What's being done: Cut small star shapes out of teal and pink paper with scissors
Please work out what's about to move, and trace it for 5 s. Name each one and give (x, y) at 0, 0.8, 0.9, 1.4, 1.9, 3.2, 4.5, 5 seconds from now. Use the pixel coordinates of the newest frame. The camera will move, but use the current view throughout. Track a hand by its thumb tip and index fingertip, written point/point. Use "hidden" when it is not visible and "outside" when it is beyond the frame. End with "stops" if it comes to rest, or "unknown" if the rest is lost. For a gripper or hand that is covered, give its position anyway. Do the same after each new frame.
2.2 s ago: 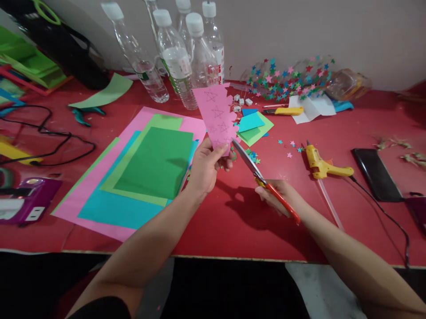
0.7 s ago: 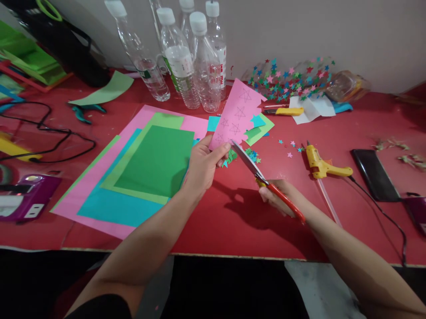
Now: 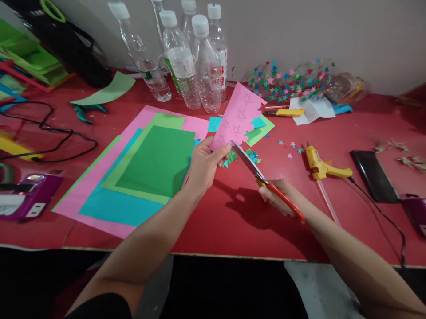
pink paper piece with drawn stars: (236, 118) (236, 115) (234, 115) (224, 122) (224, 122) (222, 123) (244, 124) (245, 134)

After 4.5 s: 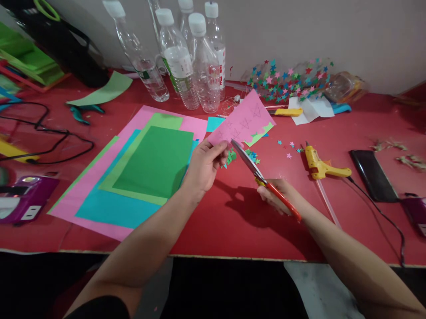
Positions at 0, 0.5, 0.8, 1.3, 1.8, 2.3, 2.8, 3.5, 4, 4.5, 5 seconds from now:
pink paper piece with drawn stars: (242, 124) (243, 134) (243, 135) (246, 136) (246, 136) (249, 134) (248, 144) (249, 147) (249, 148) (247, 148) (249, 126)
right hand: (253, 191)/(267, 199) (260, 192)/(271, 200) (260, 191)/(274, 200) (258, 192)/(273, 200) (261, 190)/(271, 203) (258, 188)/(271, 200) (256, 192)/(270, 200) (256, 190)/(270, 200) (257, 187)/(270, 200) (255, 189)/(268, 199) (260, 187)/(266, 202)

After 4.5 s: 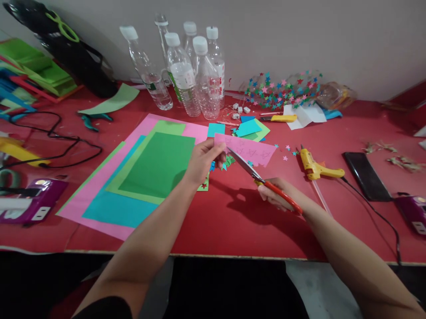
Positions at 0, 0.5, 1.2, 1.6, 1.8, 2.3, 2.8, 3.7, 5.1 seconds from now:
pink paper piece with drawn stars: (245, 150) (246, 130) (247, 132) (245, 126) (245, 125) (247, 126) (249, 145) (235, 149) (234, 151)

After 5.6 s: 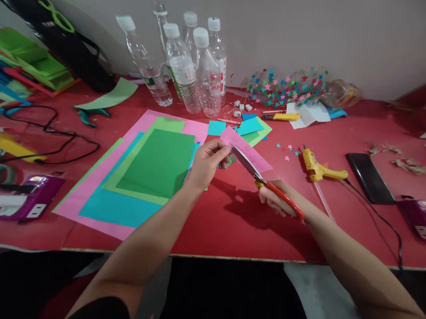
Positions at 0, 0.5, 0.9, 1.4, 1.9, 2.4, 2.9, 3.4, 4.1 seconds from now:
pink paper piece with drawn stars: (246, 152) (249, 154) (249, 153) (249, 154) (246, 153) (238, 147) (235, 143) (231, 139) (234, 142)
left hand: (231, 147)/(227, 157) (232, 151)/(229, 159) (232, 150)/(229, 159) (232, 151)/(229, 159) (231, 149)/(227, 157) (231, 146)/(228, 151) (231, 146)/(227, 147) (225, 142)/(224, 145) (228, 147)/(225, 149)

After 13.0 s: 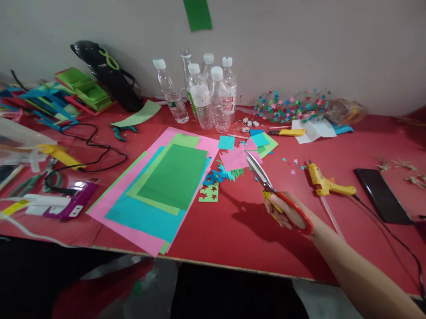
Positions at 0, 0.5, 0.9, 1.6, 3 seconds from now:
red-handled scissors: (273, 191) (267, 200) stops
right hand: (269, 195)/(272, 213) (263, 207)/(268, 222) (262, 208)/(269, 221) (259, 213)/(270, 223) (258, 212)/(271, 221)

